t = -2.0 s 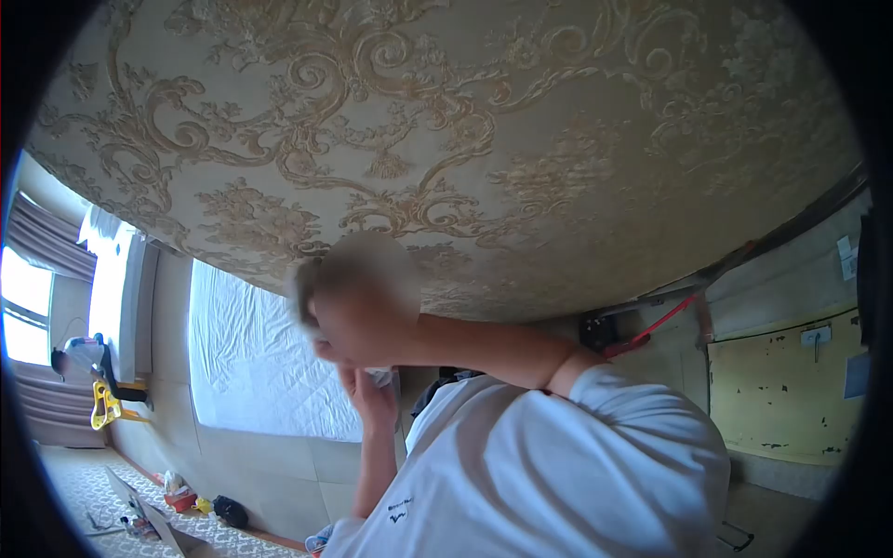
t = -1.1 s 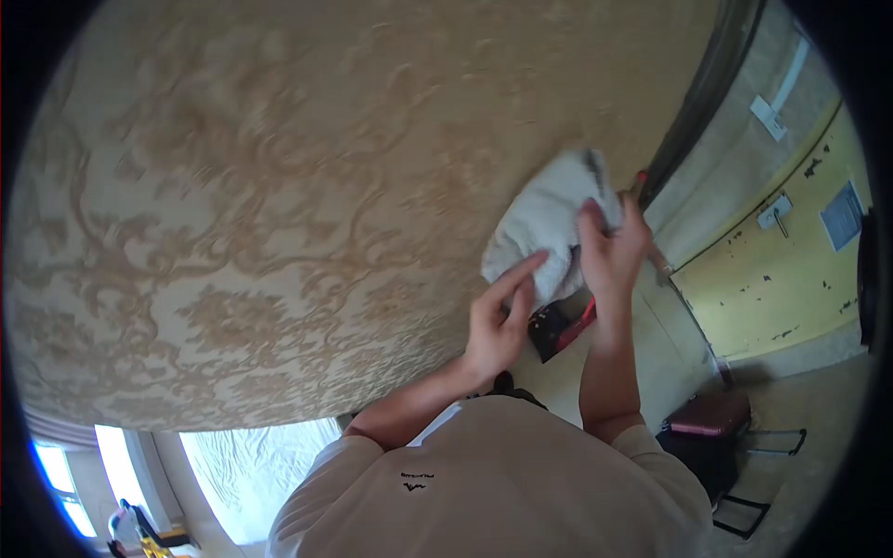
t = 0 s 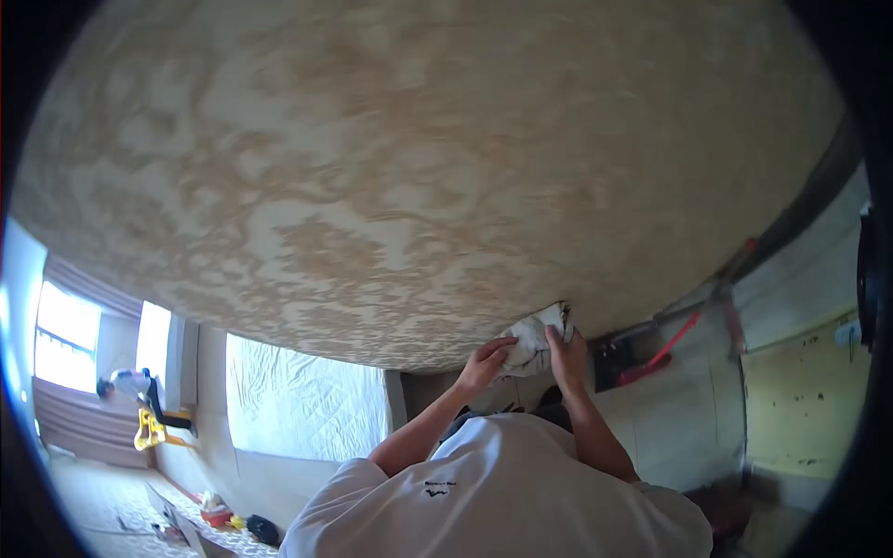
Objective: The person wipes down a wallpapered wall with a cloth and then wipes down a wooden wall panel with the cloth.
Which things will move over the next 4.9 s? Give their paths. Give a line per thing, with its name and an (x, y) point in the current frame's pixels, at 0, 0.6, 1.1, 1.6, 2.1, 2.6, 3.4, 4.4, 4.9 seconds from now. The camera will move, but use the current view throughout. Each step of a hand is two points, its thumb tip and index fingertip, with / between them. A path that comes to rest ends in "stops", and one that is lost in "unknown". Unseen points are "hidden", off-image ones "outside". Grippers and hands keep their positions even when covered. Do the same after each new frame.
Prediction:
folded white cloth: (533, 340) (211, 329) (301, 328) (375, 388) (189, 346) (326, 358) (255, 345) (425, 354) (280, 274)
left hand: (503, 351)/(515, 341) (195, 356)/(195, 325) (289, 355)/(287, 343) (352, 386)/(359, 381) (173, 358)/(172, 344) (313, 371)/(317, 367) (222, 353)/(225, 335) (400, 362)/(403, 348) (244, 335)/(217, 290)
right hand: (550, 328)/(553, 329) (199, 320)/(210, 303) (322, 336)/(326, 325) (383, 379)/(393, 383) (189, 350)/(201, 343) (338, 364)/(344, 355) (278, 333)/(292, 338) (441, 340)/(448, 353) (323, 263)/(342, 258)

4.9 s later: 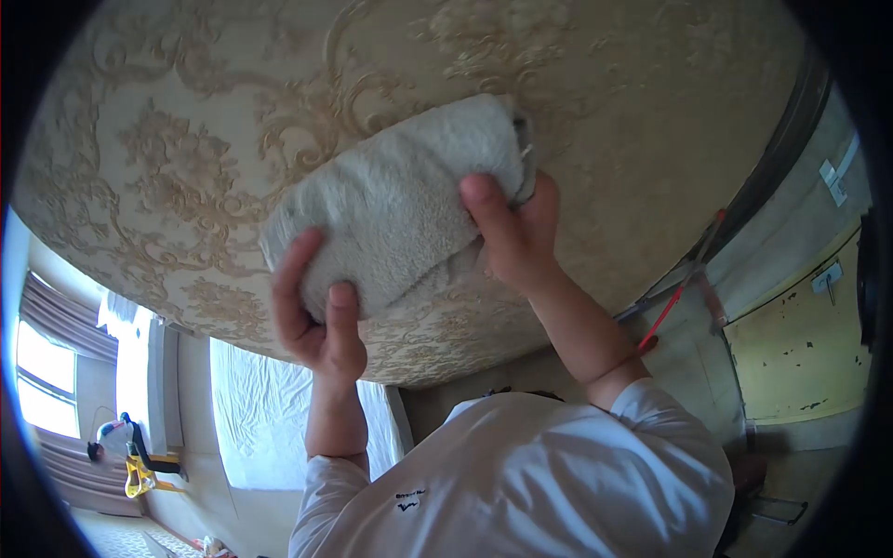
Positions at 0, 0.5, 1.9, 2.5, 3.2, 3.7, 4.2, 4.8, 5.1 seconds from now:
folded white cloth: (398, 206) (506, 312) (539, 299) (556, 276) (568, 214) (544, 314) (540, 295) (538, 159) (516, 271)
left hand: (338, 286)/(299, 239) (493, 335)/(488, 321) (519, 320)/(518, 311) (518, 283)/(515, 272) (539, 254)/(547, 244) (526, 327)/(532, 323) (507, 297)/(512, 287) (460, 220)/(463, 195) (484, 303)/(490, 299)
right hand: (462, 185)/(458, 193) (530, 306)/(530, 306) (560, 295)/(560, 296) (585, 249)/(578, 253) (605, 212)/(594, 213) (562, 308)/(566, 316) (564, 268)/(561, 274) (595, 154)/(576, 165) (551, 264)/(549, 267)

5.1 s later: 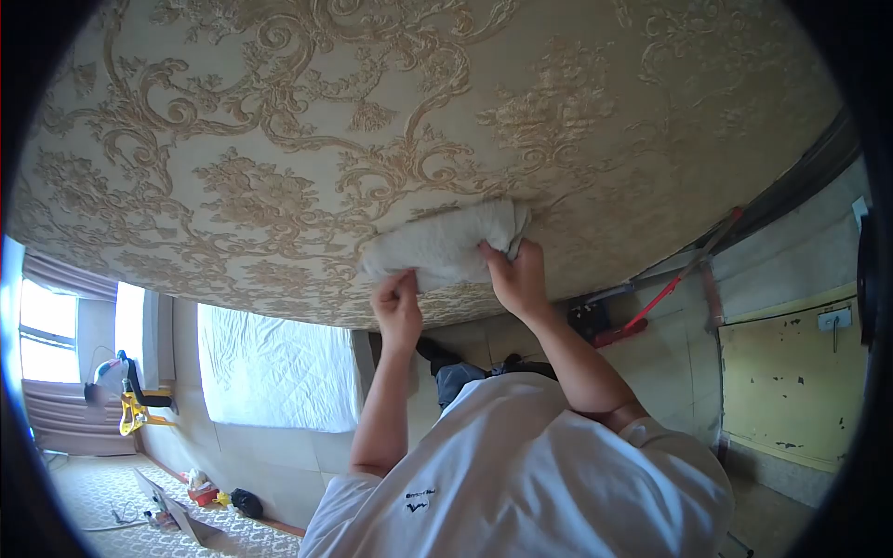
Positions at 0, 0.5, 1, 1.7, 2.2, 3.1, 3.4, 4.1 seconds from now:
folded white cloth: (444, 244) (482, 306) (489, 269) (474, 326) (315, 294) (271, 319) (177, 310) (301, 330)
left hand: (406, 276)/(414, 272) (461, 313)/(469, 312) (441, 298)/(450, 287) (448, 336)/(453, 329) (288, 337)/(285, 318) (250, 326)/(257, 316) (171, 342)/(166, 332) (281, 339)/(286, 335)
right hand: (482, 243)/(484, 245) (501, 299)/(512, 307) (538, 259)/(534, 268) (499, 311)/(504, 322) (350, 299)/(359, 301) (284, 310)/(295, 320) (187, 316)/(197, 302) (322, 325)/(327, 334)

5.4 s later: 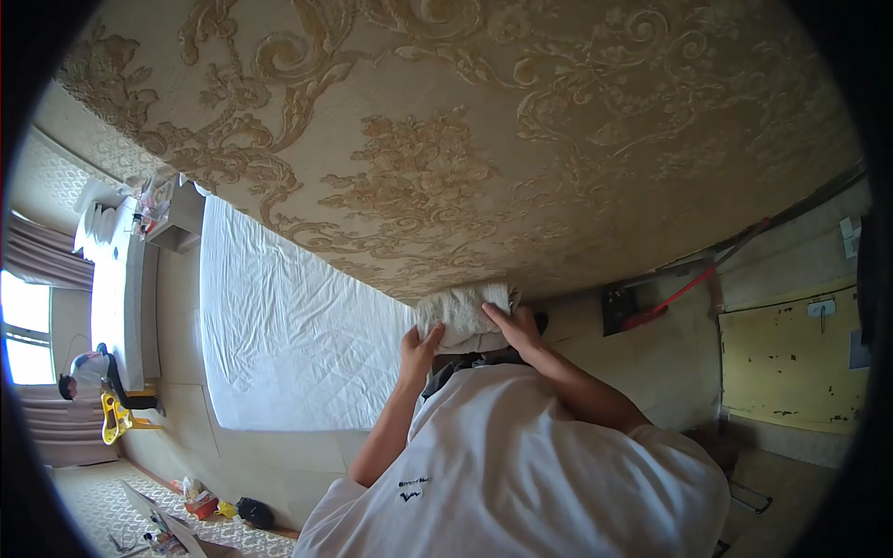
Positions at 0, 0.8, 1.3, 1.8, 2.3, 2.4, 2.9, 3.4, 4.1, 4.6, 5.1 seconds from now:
folded white cloth: (462, 315) (458, 315) (454, 301) (456, 300) (455, 311) (449, 306) (440, 303) (466, 306) (478, 307) (471, 299) (470, 298)
left hand: (441, 329)/(441, 328) (434, 310)/(436, 320) (414, 303)/(421, 304) (424, 301)/(428, 306) (425, 305)/(429, 315) (413, 303)/(420, 307) (410, 305)/(413, 306) (433, 302)/(437, 310) (454, 303)/(452, 314) (429, 303)/(436, 305) (438, 300)/(442, 306)
right hand: (487, 306)/(495, 318) (477, 309)/(484, 310) (488, 298)/(491, 300) (482, 292)/(486, 288) (483, 296)/(488, 304) (482, 297)/(485, 302) (465, 300)/(468, 290) (491, 299)/(493, 298) (499, 302)/(504, 309) (507, 293)/(507, 291) (497, 292)/(501, 288)

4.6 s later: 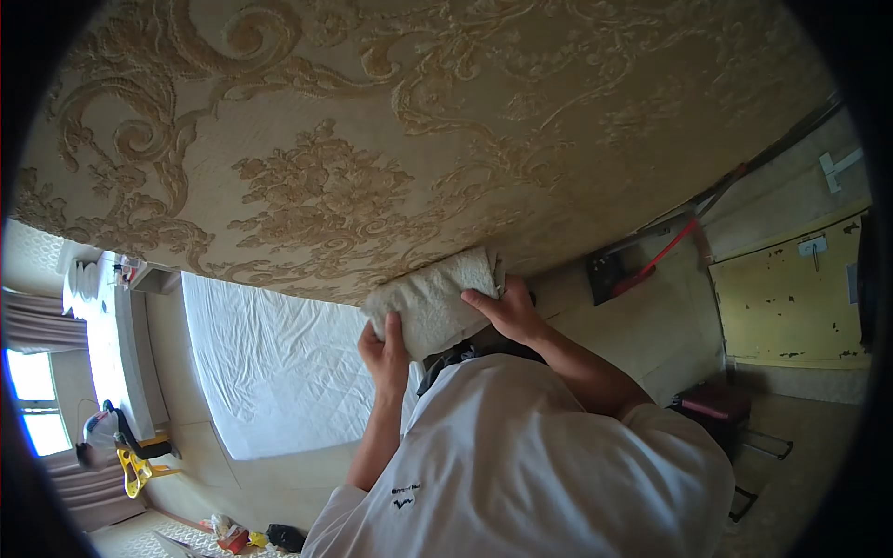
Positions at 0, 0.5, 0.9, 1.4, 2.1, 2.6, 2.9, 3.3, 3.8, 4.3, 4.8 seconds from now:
folded white cloth: (433, 303) (437, 298) (446, 297) (468, 288) (529, 255) (545, 269) (590, 234) (564, 251) (599, 242) (629, 212) (697, 193)
left hand: (391, 314)/(400, 314) (406, 306)/(413, 310) (407, 312)/(410, 307) (441, 292)/(440, 295) (484, 272)/(478, 264) (519, 269)/(511, 270) (564, 246)/(553, 241) (546, 251)/(541, 248) (567, 242)/(557, 243) (607, 224)/(597, 226) (696, 204)/(670, 198)
right hand: (467, 291)/(469, 288) (463, 289)/(467, 284) (480, 286)/(483, 284) (495, 276)/(499, 281) (569, 257)/(566, 252) (570, 259)/(568, 261) (625, 228)/(617, 226) (586, 242)/(585, 250) (629, 221)/(624, 230) (656, 208)/(649, 213) (714, 179)/(701, 181)

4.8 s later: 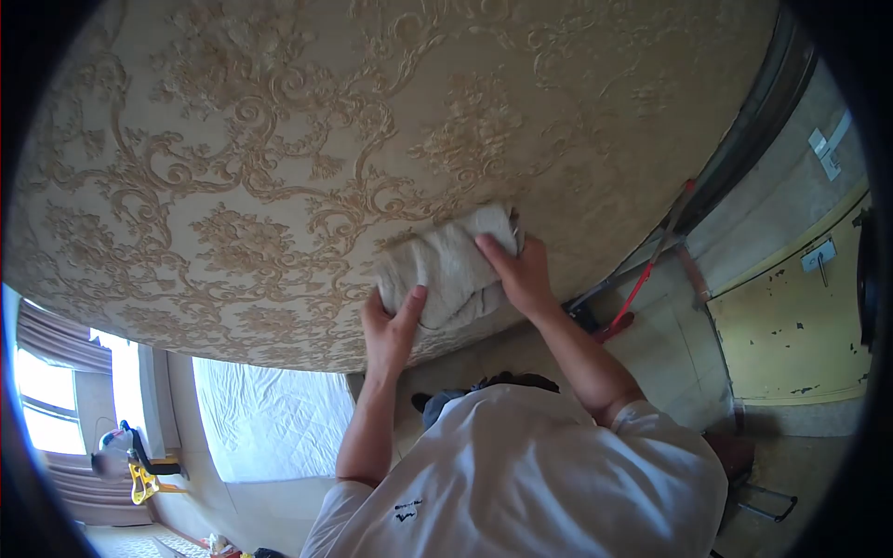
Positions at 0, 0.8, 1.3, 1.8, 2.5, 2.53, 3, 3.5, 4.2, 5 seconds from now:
folded white cloth: (449, 266) (480, 266) (489, 299) (470, 139) (528, 232) (528, 237) (488, 317) (219, 321) (154, 337) (451, 531)
left hand: (420, 287)/(411, 280) (458, 284)/(458, 274) (467, 299)/(465, 305) (395, 164)/(401, 167) (503, 250)/(502, 242) (504, 254)/(503, 248) (468, 322)/(464, 335) (195, 323)/(221, 322) (154, 350)/(165, 345) (446, 516)/(444, 508)
right hand: (481, 240)/(480, 245) (506, 256)/(508, 257) (513, 276)/(519, 282) (550, 77)/(534, 102) (564, 218)/(560, 221) (562, 225)/(559, 228) (512, 292)/(517, 301) (193, 287)/(217, 289) (146, 344)/(153, 333) (465, 545)/(463, 549)

